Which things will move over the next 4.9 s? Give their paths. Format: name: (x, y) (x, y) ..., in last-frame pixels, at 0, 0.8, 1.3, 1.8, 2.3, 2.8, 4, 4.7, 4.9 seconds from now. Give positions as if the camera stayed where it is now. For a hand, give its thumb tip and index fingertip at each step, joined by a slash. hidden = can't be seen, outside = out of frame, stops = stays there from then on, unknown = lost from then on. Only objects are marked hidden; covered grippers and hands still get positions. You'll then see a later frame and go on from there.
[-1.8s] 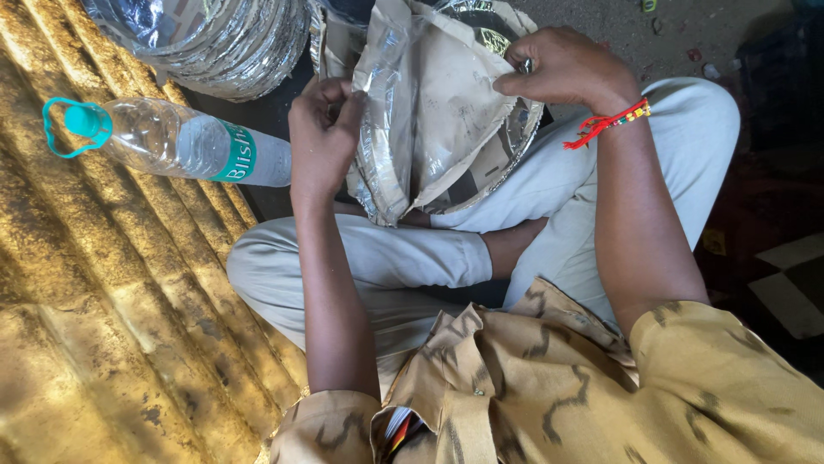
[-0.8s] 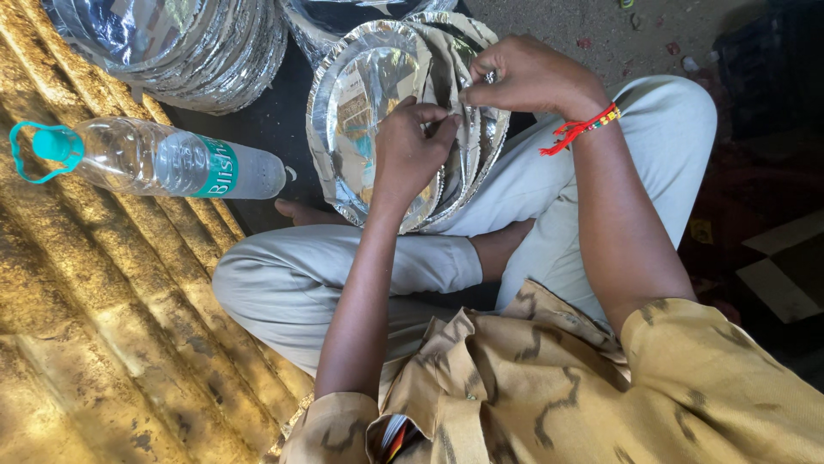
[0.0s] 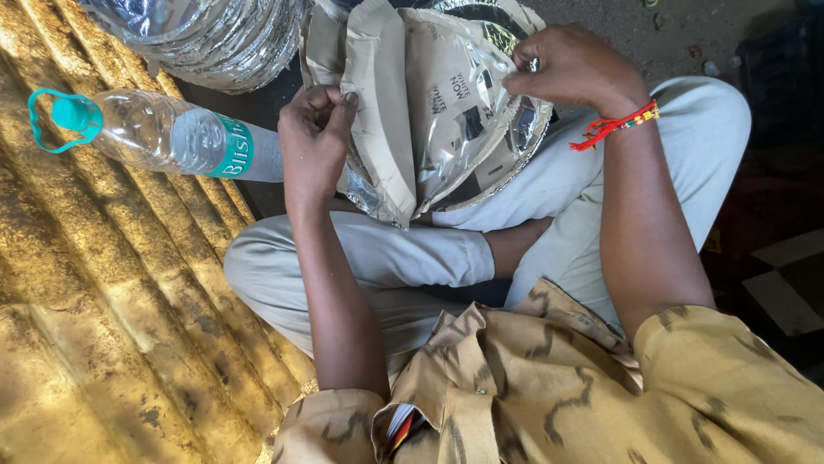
bunch of foil-lined paper plates: (425, 110) (438, 108) (431, 103) (427, 101) (420, 103) (426, 107) (455, 77) (428, 85) (423, 91)
left hand: (351, 98)/(352, 112) (405, 103)/(404, 106) (419, 126)/(431, 97) (494, 134)/(462, 118) (476, 129)/(445, 118) (388, 100)/(387, 99) (142, 19)/outside (520, 110)/(490, 78) (494, 102)/(483, 88)
right hand: (513, 89)/(523, 73) (525, 85)/(538, 68) (527, 85)/(539, 75) (527, 81)/(528, 66) (523, 84)/(527, 68) (521, 85)/(536, 72) (538, 57)/(556, 38) (509, 63)/(518, 64) (500, 68)/(509, 67)

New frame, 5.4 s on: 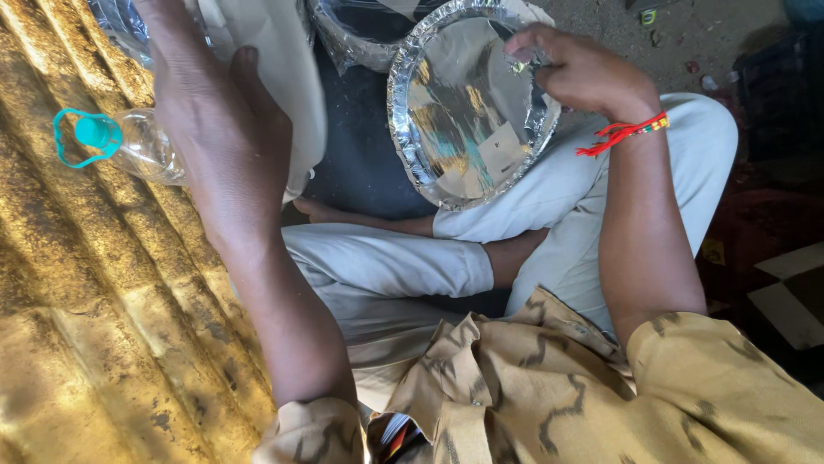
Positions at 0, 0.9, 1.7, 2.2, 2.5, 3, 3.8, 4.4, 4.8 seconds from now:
bunch of foil-lined paper plates: (472, 103) (431, 124) (422, 117) (460, 103) (450, 104) (412, 120) (438, 63) (420, 79) (416, 69)
left hand: (237, 71)/outside (498, 148)/(489, 130) (475, 130)/(468, 125) (415, 98)/(407, 102) (324, 102)/(311, 114) (477, 154)/(482, 133) (273, 105)/(288, 80) (279, 111)/(312, 83) (285, 110)/(311, 83)
right hand: (547, 83)/(516, 51) (510, 72)/(491, 26) (486, 106)/outside (537, 81)/outside (549, 72)/(536, 46) (494, 49)/(486, 77) (535, 51)/outside (508, 62)/(527, 7) (517, 64)/(512, 39)

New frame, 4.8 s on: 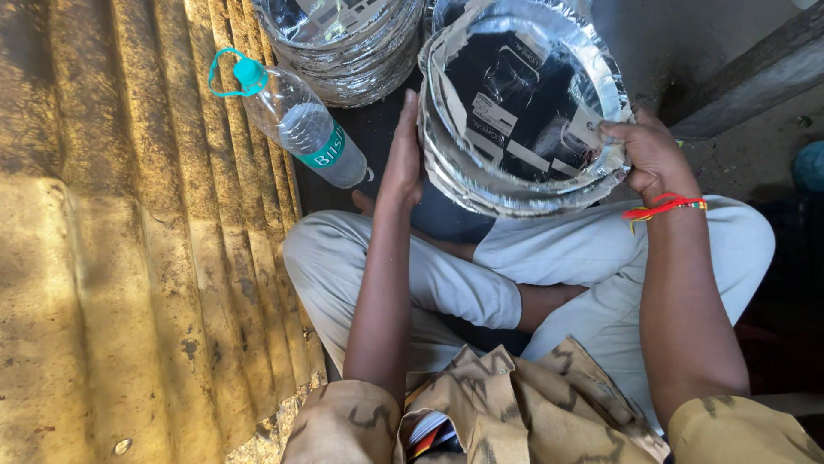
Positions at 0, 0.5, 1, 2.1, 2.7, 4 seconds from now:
bunch of foil-lined paper plates: (525, 106) (563, 106) (539, 109) (572, 107) (547, 136) (503, 140)
left hand: (415, 103)/(435, 90) (465, 153)/(442, 73) (436, 143)/(442, 88) (490, 158)/(475, 97) (471, 130)/(475, 78) (417, 121)/(413, 125)
right hand: (607, 127)/(604, 108) (610, 135)/(621, 98) (602, 128)/(616, 92) (627, 102)/(630, 87) (598, 117)/(595, 116) (581, 126)/(585, 118)

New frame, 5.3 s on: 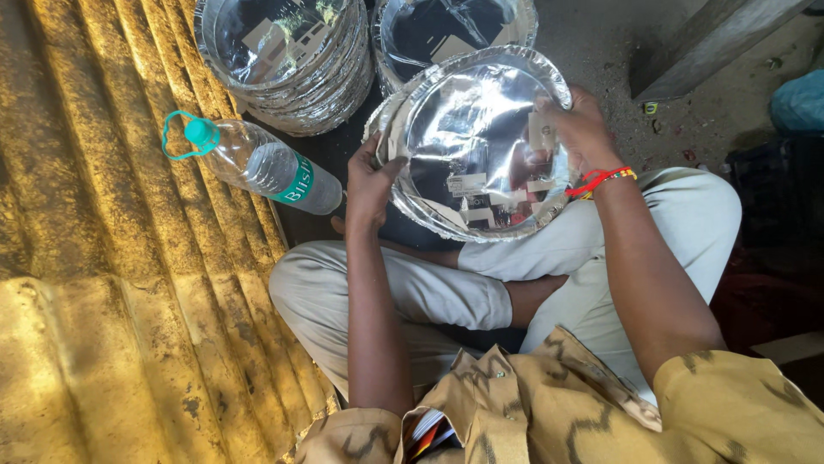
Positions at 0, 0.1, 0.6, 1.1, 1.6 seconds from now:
bunch of foil-lined paper plates: (474, 144) (474, 148) (469, 146) (458, 121) (456, 55)
left hand: (404, 159)/(397, 133) (400, 157)/(392, 132) (388, 142)/(393, 141) (372, 147)/(360, 119) (326, 134)/(306, 95)
right hand: (540, 104)/(539, 103) (538, 108)/(540, 105) (526, 133)/(534, 102) (516, 144)/(517, 132) (523, 91)/(526, 70)

